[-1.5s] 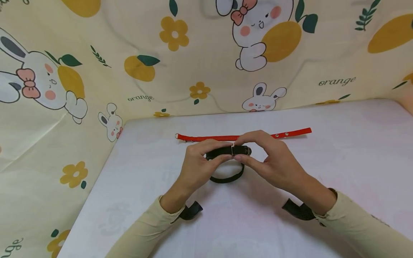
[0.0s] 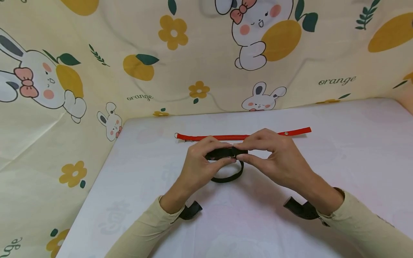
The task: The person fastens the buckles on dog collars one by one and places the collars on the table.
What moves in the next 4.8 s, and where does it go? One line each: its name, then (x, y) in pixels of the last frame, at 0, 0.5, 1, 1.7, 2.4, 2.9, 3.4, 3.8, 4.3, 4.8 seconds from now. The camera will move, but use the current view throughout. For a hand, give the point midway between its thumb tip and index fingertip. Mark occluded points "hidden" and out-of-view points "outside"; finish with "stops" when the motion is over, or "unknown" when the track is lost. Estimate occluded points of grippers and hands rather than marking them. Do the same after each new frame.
black dog collar: (226, 153) (226, 151) (226, 151) (226, 151) (222, 149) (224, 152) (224, 151) (225, 150) (223, 145) (220, 141)
left hand: (237, 155) (235, 151) (235, 151) (235, 152) (230, 148) (233, 151) (232, 148) (225, 142) (212, 131) (202, 124)
right hand: (242, 153) (243, 152) (242, 153) (241, 151) (242, 147) (240, 151) (239, 152) (240, 149) (245, 145) (244, 143)

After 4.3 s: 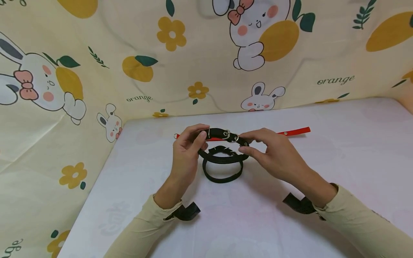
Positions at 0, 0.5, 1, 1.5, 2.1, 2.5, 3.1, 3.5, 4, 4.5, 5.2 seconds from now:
black dog collar: (222, 145) (218, 141) (221, 144) (225, 145) (223, 144) (213, 145) (200, 150) (191, 155) (185, 157) (181, 161) (182, 165)
left hand: (210, 131) (201, 124) (207, 125) (216, 142) (211, 141) (202, 140) (190, 146) (182, 152) (176, 155) (174, 160) (176, 164)
right hand: (244, 145) (242, 143) (243, 144) (247, 143) (243, 146) (232, 148) (218, 153) (206, 151) (200, 155) (197, 164) (201, 163)

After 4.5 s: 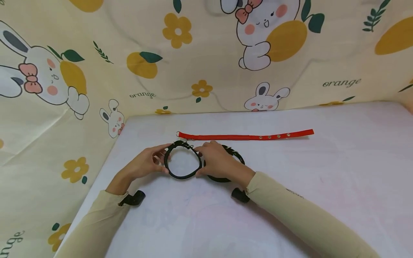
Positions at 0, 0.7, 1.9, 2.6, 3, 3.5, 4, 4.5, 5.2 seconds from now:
left hand: (175, 158) (178, 162) (179, 131) (185, 137) (186, 136) (185, 134) (187, 135) (186, 128) (191, 116)
right hand: (199, 163) (203, 162) (310, 120) (311, 134) (308, 135) (308, 126) (300, 128) (300, 119) (303, 108)

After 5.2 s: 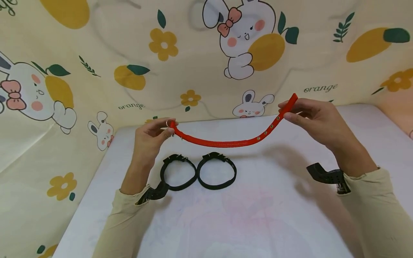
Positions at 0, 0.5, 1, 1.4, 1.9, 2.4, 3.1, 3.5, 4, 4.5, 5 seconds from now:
red dog collar: (234, 144) (235, 155) (234, 160) (233, 162) (233, 157) (232, 156) (231, 159) (233, 161) (233, 161) (232, 161) (226, 149)
left hand: (180, 125) (189, 128) (198, 133) (204, 136) (209, 138) (216, 144) (221, 149) (223, 151) (222, 150) (222, 150) (206, 137)
right hand: (285, 112) (274, 116) (263, 118) (252, 126) (243, 139) (235, 147) (233, 152) (231, 154) (231, 154) (230, 156) (239, 145)

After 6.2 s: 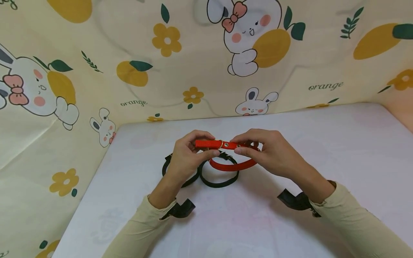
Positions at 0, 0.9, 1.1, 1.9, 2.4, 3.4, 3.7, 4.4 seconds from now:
left hand: (221, 145) (213, 137) (215, 138) (227, 146) (230, 149) (227, 145) (226, 143) (226, 142)

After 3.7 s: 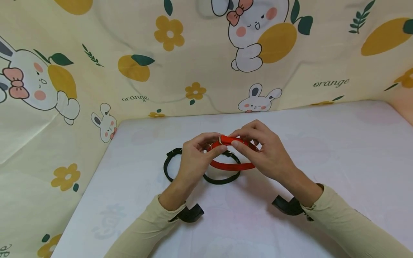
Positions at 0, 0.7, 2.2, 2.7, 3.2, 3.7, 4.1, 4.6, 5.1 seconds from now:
red dog collar: (234, 153) (233, 151) (229, 151) (230, 151) (231, 146) (232, 143) (231, 144) (231, 147) (230, 148)
left hand: (229, 141) (229, 139) (224, 136) (228, 142) (225, 139) (219, 134) (227, 141) (226, 141) (222, 136)

